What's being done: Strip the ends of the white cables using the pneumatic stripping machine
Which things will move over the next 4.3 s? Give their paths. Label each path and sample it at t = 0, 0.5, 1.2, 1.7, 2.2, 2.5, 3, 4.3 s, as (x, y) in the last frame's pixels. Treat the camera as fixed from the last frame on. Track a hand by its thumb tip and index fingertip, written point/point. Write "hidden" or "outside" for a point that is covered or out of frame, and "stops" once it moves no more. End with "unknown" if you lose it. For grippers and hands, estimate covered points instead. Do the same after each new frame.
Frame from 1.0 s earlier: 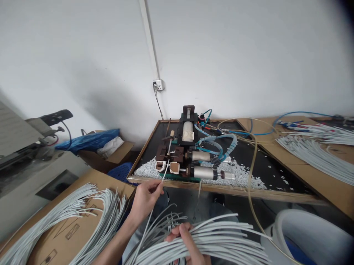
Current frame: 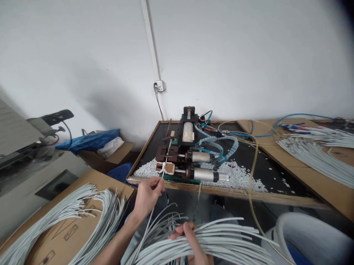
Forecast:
single white cable: hidden hidden hidden hidden hidden (180, 211) (162, 204) (161, 201)
left hand: (164, 180)/(165, 184) (166, 180)/(166, 185) (189, 222)/(193, 229) (192, 218)/(185, 229) (190, 213)/(183, 226) (184, 209)/(178, 220) (167, 183)/(166, 191) (165, 180)/(164, 190)
right hand: (185, 219)/(178, 229) (184, 221)/(176, 233) (171, 233)/(161, 250) (171, 235)/(168, 231) (181, 225)/(171, 224) (180, 225)/(168, 220) (184, 221)/(172, 226) (183, 219)/(174, 224)

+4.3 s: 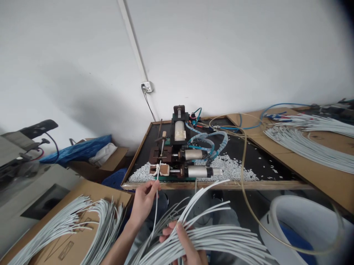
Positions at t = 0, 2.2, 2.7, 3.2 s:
left hand: (159, 182)/(159, 192) (178, 219)/(185, 227) (175, 206)/(179, 211) (175, 200)/(176, 211)
right hand: (178, 219)/(171, 225) (174, 227)/(168, 233) unknown

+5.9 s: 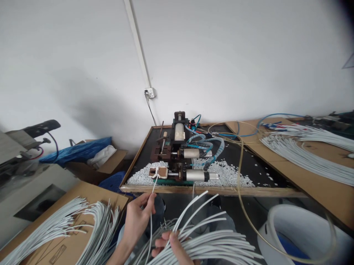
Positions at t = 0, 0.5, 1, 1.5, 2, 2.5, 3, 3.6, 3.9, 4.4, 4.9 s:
single white cable: hidden hidden (162, 214) (153, 209) stops
left hand: (156, 195)/(157, 203) (168, 218)/(173, 233) (166, 202)/(165, 213) (158, 189)/(157, 199) (159, 189)/(158, 199) (159, 189)/(158, 199) (159, 189)/(158, 199) (160, 189)/(159, 199) (159, 189)/(159, 199) (160, 191)/(159, 201) (159, 187)/(158, 199)

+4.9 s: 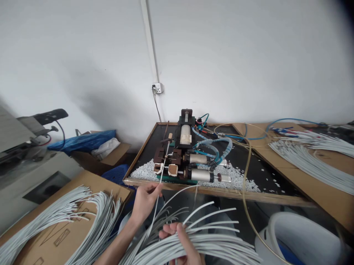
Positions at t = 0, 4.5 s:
bundle of white cables: (187, 246) (178, 256)
left hand: (163, 183)/(161, 195) (170, 211)/(172, 218)
right hand: (179, 220)/(171, 226) (169, 231)/(161, 240)

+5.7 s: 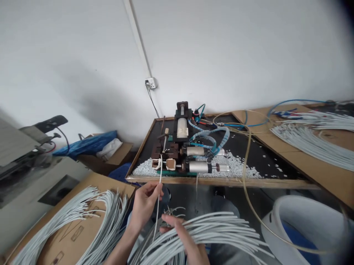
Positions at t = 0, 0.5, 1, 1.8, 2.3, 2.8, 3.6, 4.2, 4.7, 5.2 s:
bundle of white cables: (191, 235) (190, 235) (188, 236) (188, 236) (187, 247) (191, 240) (191, 234) stops
left hand: (164, 184)/(164, 189) (165, 186)/(167, 189) (163, 184)/(163, 190) (163, 181)/(163, 189) (176, 222)/(183, 216) (182, 231)/(186, 229) (160, 179)/(159, 184) stops

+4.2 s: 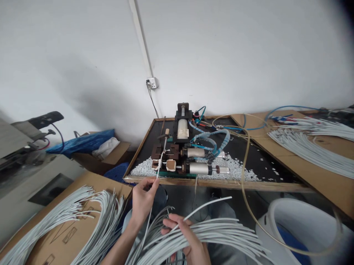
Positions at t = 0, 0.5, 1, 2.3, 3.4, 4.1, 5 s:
bundle of white cables: (191, 237) (192, 237) (191, 237) (190, 237) (199, 237) (188, 243) (191, 237)
single white cable: (187, 218) (187, 219) (187, 219) (186, 218) (182, 210) (156, 202) (158, 201)
left hand: (159, 179)/(158, 183) (161, 180)/(160, 185) (160, 179)/(158, 185) (161, 178)/(160, 186) (178, 212)/(181, 205) (158, 172)/(163, 183) (163, 170)/(167, 174)
right hand: (181, 215)/(170, 215) (182, 216)/(171, 218) (181, 217)/(170, 218) (180, 216)/(170, 218) (173, 235)/(165, 247) (180, 223)/(165, 234) (181, 218)/(169, 230)

